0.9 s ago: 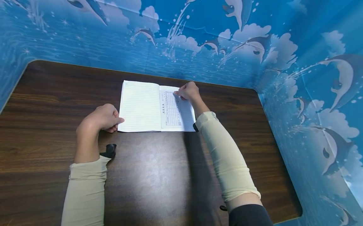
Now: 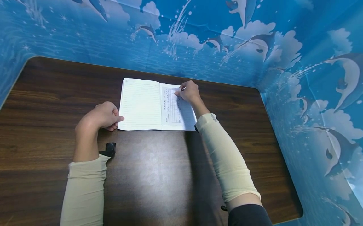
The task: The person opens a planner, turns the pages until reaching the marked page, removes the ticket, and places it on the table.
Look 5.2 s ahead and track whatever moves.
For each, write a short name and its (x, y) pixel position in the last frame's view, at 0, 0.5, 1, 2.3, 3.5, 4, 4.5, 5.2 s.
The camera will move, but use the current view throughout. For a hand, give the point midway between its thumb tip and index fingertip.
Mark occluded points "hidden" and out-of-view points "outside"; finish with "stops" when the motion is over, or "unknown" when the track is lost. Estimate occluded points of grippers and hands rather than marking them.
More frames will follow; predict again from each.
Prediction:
lined planner notebook: (159, 106) (159, 106) (159, 106) (159, 106) (159, 106) (159, 106) (159, 106) (167, 105)
white printed paper ticket: (173, 106) (171, 105) (171, 105) (217, 115) (219, 112) stops
left hand: (116, 122) (116, 122) (116, 123) (116, 122) (116, 122) (116, 122) (116, 122) (140, 104)
right hand: (173, 93) (174, 92) (174, 92) (218, 101) (200, 92) (188, 97) stops

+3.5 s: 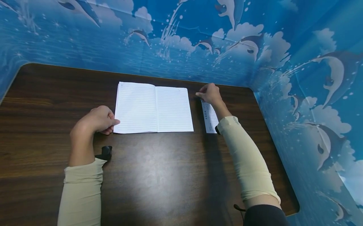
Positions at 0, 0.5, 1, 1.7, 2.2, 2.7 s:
lined planner notebook: (154, 109) (154, 108) (154, 109) (163, 107) (179, 107) (173, 107)
left hand: (112, 126) (112, 126) (112, 125) (135, 107) (179, 108) (188, 119)
right hand: (194, 93) (183, 98) (183, 98) (183, 97) (183, 97) (185, 96)

